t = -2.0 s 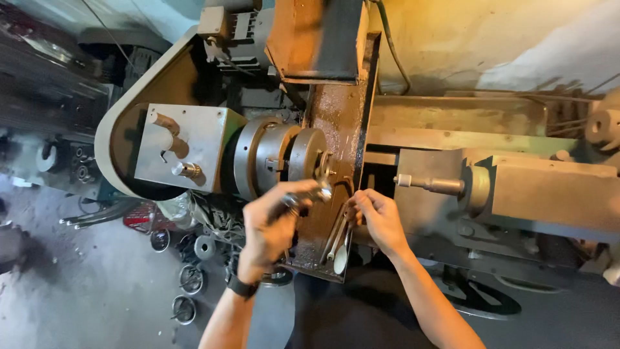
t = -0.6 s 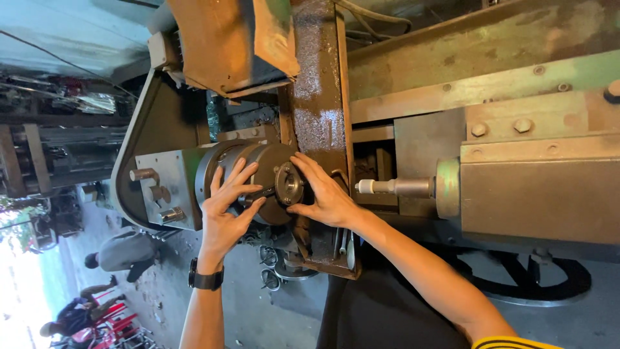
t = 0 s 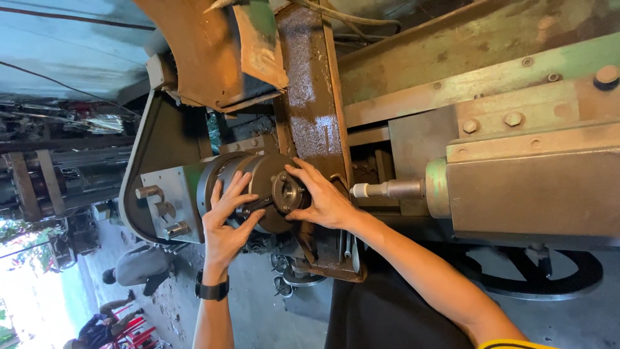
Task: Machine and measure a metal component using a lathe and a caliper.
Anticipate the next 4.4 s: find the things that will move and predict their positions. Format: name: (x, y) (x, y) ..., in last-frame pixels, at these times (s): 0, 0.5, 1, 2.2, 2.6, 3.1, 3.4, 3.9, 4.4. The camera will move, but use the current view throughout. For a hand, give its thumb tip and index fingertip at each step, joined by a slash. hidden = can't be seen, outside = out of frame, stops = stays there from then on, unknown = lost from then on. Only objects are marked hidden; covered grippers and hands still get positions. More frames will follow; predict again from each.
metal connecting rod: (285, 193) (284, 194) (288, 193) hidden (289, 178) hidden hidden hidden hidden
left hand: (262, 213)/(257, 197) (260, 213)/(257, 200) (257, 195)/(243, 167) (308, 171)/(305, 159) (304, 214)/(298, 195) (302, 206)/(294, 186) (307, 201)/(300, 185) (296, 210)/(299, 178) (301, 207)/(302, 179)
right hand: (288, 220)/(286, 166) (289, 221)/(287, 166) (293, 220)/(290, 165) (310, 197)/(309, 168) (297, 201)/(294, 161) (298, 198)/(297, 156) (298, 204)/(296, 161) (308, 193)/(300, 164) (305, 187)/(303, 169)

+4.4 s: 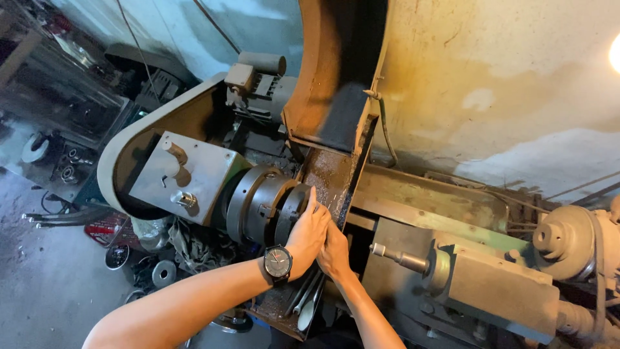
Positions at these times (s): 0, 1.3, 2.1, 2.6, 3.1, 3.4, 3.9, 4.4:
small steel wrench: (307, 293) (307, 293) (324, 298) (350, 279) (341, 262) (331, 259) (318, 236) (317, 236)
left hand: (309, 242)/(320, 221) (265, 279)/(270, 275) (217, 199)/(222, 194) (274, 164)/(262, 153) (269, 167)/(261, 157) stops
right hand: (315, 228)/(319, 214) (306, 279)/(324, 264) (322, 292)/(332, 276) (351, 268)/(360, 253) (341, 257)/(353, 239) (333, 253)/(341, 235) (319, 249)/(325, 224) (311, 251)/(319, 229)

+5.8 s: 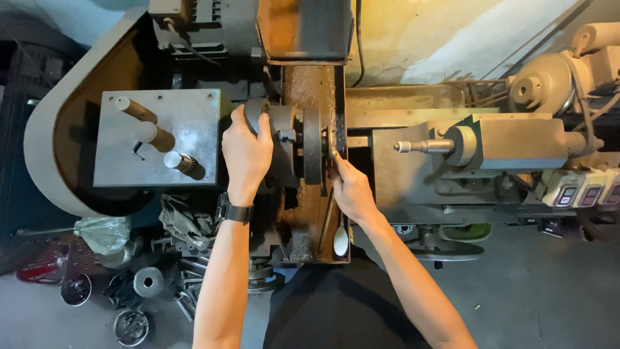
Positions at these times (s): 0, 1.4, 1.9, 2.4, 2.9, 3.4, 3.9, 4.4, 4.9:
round lathe chuck with faceplate: (283, 145) (282, 144) (280, 146) (286, 142) (266, 152) (254, 153) (280, 148) (273, 158) (279, 152)
small steel wrench: (334, 155) (334, 156) (342, 194) (328, 211) (314, 239) stops
dark metal rod: (326, 219) (326, 219) (326, 219) (326, 219) (347, 206) (353, 201) (354, 211) (367, 106) (351, 59)
left hand: (264, 115)/(245, 108) (264, 126)/(243, 110) (263, 131)/(240, 113) (265, 130)/(245, 111) (256, 105)/(235, 109) (264, 228)/(247, 213) (253, 173)/(235, 170) (250, 108)/(235, 102) (255, 105)/(235, 106)
right hand: (335, 172)/(331, 149) (335, 175)/(334, 161) (337, 209)/(341, 197) (323, 243)/(313, 233) (347, 211)/(351, 202) (351, 207)/(353, 203) (352, 217)/(351, 212) (371, 99)/(367, 110) (348, 57)/(343, 70)

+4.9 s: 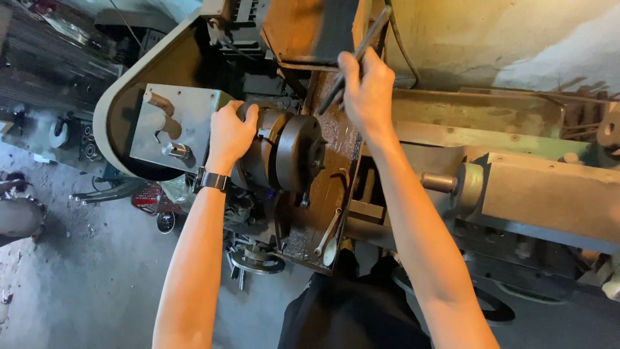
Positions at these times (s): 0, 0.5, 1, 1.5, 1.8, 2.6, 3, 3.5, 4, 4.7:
dark metal rod: (354, 61) (378, 156) (396, 191) (426, 173) (429, 160) (352, 94) (323, 82) (324, 78) (357, 75) (405, 86)
left hand: (255, 106)/(244, 104) (246, 129)/(235, 120) (231, 188)/(218, 178) (267, 106)/(253, 103) (246, 167)/(233, 157) (261, 103)/(250, 101) (261, 102)/(247, 104) (260, 101)/(248, 105) (258, 108)/(244, 110) (231, 192)/(217, 182)
right hand: (340, 61)/(340, 74) (370, 149)/(361, 151) (375, 181)/(370, 182) (389, 165)/(380, 168) (387, 155)/(378, 158) (326, 92)/(328, 102) (302, 95)/(311, 104) (301, 92)/(301, 92) (322, 69)/(325, 81) (357, 76)/(357, 87)

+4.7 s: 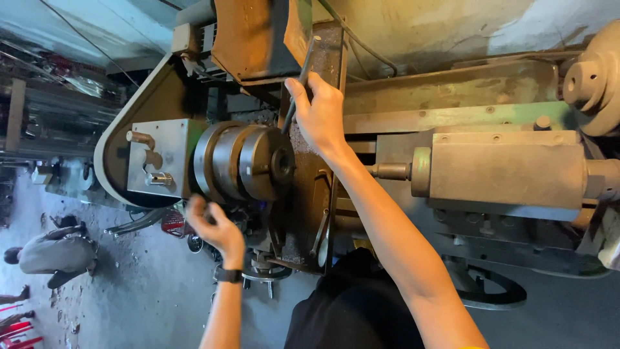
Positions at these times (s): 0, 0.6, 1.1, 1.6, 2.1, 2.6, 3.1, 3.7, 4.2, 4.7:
round lathe chuck with faceplate: (240, 163) (251, 161) (259, 159) (271, 153) (267, 156) (267, 156) (245, 165) (252, 164) (239, 166) (250, 165)
small steel wrench: (319, 233) (319, 233) (319, 233) (320, 225) (327, 184) (318, 175) (328, 175) (320, 165) (335, 178) (324, 170)
dark metal rod: (298, 85) (314, 211) (325, 229) (335, 220) stops
left hand: (213, 205)/(197, 198) (232, 116)/(226, 121) (238, 120)/(228, 125) (250, 114)/(240, 120) (249, 119)/(239, 125) (249, 119)/(238, 124) (220, 144)/(209, 131) (227, 141)/(217, 132) (225, 171)/(200, 157) (228, 147)/(213, 132)
right hand: (289, 80)/(296, 89) (315, 220)/(300, 209) (337, 222)/(335, 199) (317, 225)/(323, 220) (331, 183)/(336, 170) (319, 175)/(320, 166) (328, 177)/(330, 168) (316, 179)/(319, 169) (330, 183)/(334, 174) (315, 179)/(317, 167)

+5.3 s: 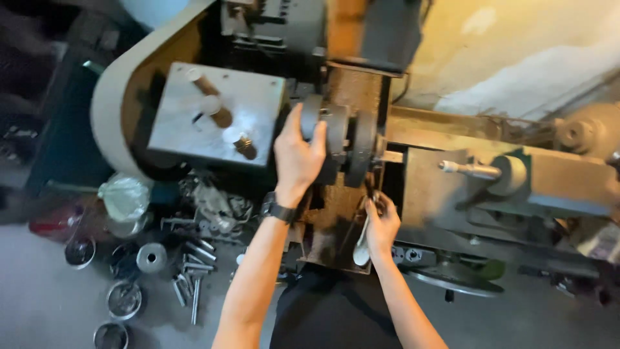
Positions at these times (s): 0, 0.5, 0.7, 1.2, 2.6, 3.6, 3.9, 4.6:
round lathe chuck with faceplate: (336, 142) (316, 134) stops
small steel wrench: (373, 202) (347, 222) stops
dirty cloth rag: (215, 210) (214, 211) (239, 250) (203, 276) (213, 207) stops
left hand: (322, 122)/(301, 103) (208, 204)/(183, 200) (192, 270)/(187, 250) (245, 325)/(243, 303) (336, 244)/(328, 229) (517, 296)/(520, 275) (505, 294)/(504, 276) (476, 288)/(475, 273)
right hand: (369, 202)/(376, 193) (343, 234)/(345, 220) (279, 222)/(270, 221) (231, 312)/(194, 287) (408, 241)/(406, 237) (546, 240)/(575, 232) (519, 230)/(520, 223) (506, 204)/(509, 202)

